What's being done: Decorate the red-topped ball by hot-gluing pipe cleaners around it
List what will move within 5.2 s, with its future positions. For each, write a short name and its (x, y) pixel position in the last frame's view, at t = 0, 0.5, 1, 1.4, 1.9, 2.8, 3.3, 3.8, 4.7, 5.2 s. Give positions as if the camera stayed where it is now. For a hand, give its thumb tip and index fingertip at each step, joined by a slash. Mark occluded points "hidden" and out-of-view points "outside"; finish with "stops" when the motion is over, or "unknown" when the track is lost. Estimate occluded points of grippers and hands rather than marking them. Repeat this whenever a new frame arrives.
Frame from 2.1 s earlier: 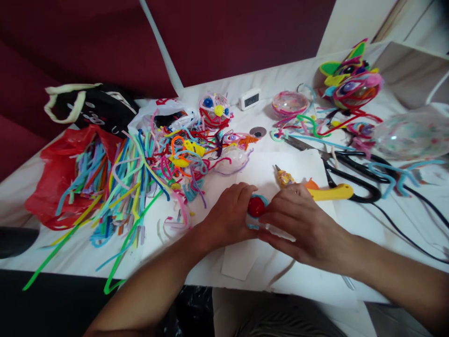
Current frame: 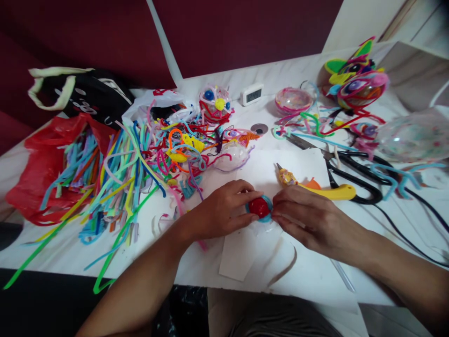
yellow hot glue gun: (310, 191) (310, 191) (310, 191) (310, 191) (303, 199) (330, 200) (340, 215) (339, 218) hidden hidden
left hand: (259, 218)/(268, 199) (265, 220)/(266, 198) (265, 217)/(267, 196) (269, 217)/(268, 196) (266, 217)/(268, 198) (260, 213)/(265, 194) stops
right hand: (278, 218)/(271, 220) (278, 217)/(272, 217) (277, 212)/(271, 210) (279, 208)/(273, 212) (302, 200)/(287, 197) (336, 221)/(319, 192) (335, 235)/(318, 221) (334, 236)/(318, 213) unknown

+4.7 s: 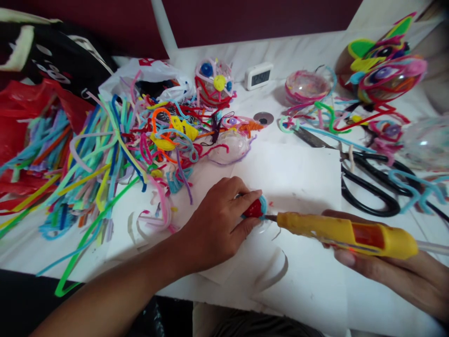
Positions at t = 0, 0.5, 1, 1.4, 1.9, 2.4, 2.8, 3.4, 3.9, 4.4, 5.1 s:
left hand: (259, 219)/(268, 196) (258, 218)/(267, 195) (257, 219)/(264, 196) (257, 221)/(264, 199) (257, 223)/(261, 210) (257, 222)/(259, 210) (251, 221)/(259, 212) (248, 222)/(259, 214) (243, 220)/(261, 189) (241, 219)/(255, 182) (242, 220)/(260, 187)

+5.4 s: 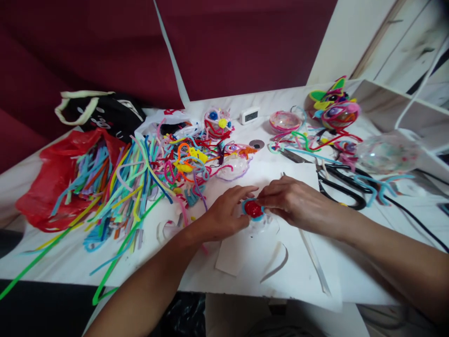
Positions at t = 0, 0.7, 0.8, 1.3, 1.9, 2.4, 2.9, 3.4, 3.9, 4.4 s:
red-topped clear ball with blue pipe cleaner trim: (254, 212) (264, 210) stops
left hand: (247, 218)/(259, 191) (271, 212)/(265, 178) (271, 212)/(265, 178) (270, 212)/(265, 181) (272, 213)/(268, 185) (269, 218)/(267, 183) (266, 216)/(269, 189) (264, 213)/(267, 179) (264, 213)/(265, 179) (264, 215)/(263, 179)

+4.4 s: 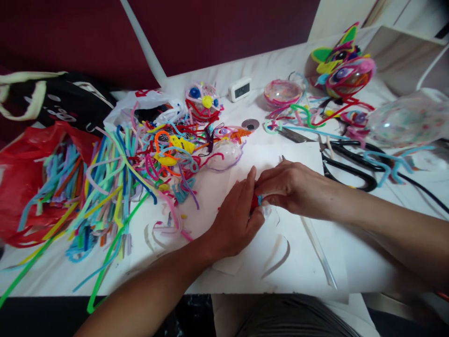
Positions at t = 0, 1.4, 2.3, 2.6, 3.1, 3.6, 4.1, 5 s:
left hand: (261, 209)/(257, 169) (257, 212)/(256, 169) (257, 212)/(258, 171) (257, 214)/(259, 168) (287, 212)/(263, 158) (287, 211)/(262, 157) (281, 206)/(265, 159) (281, 207)/(274, 170)
right hand: (262, 199)/(258, 207) (265, 205)/(258, 211) (261, 199)/(261, 212) (262, 201)/(267, 214) (264, 200)/(265, 210) (260, 198)/(262, 211) (261, 199)/(259, 210) (303, 193)/(288, 193)

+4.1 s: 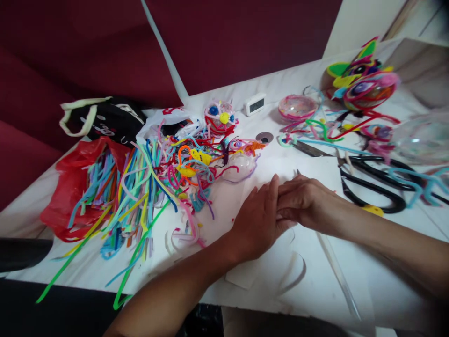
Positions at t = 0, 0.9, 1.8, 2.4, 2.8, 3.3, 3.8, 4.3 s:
red-topped clear ball with blue pipe cleaner trim: hidden (278, 218) (268, 219) stops
left hand: (297, 222)/(281, 175) (297, 223)/(290, 185) (288, 245)/(273, 189) (283, 247)/(268, 198) (280, 246)/(265, 200) (271, 248)/(260, 211) (256, 241)/(258, 221) (255, 232)/(259, 225)
right hand: (276, 214)/(275, 225) (321, 211)/(305, 209) (322, 214)/(306, 213) (318, 220)/(306, 218) (294, 235)/(277, 223) (293, 234)/(277, 225) (292, 235)/(277, 223) (280, 251)/(271, 240)

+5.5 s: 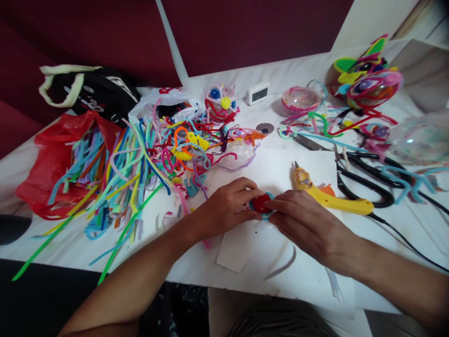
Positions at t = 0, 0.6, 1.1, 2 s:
yellow hot glue gun: (326, 198) (326, 198) (326, 198) (316, 197)
right hand: (278, 223)/(264, 210) (278, 219)/(265, 205) (278, 219)/(267, 211) (314, 203)/(301, 191)

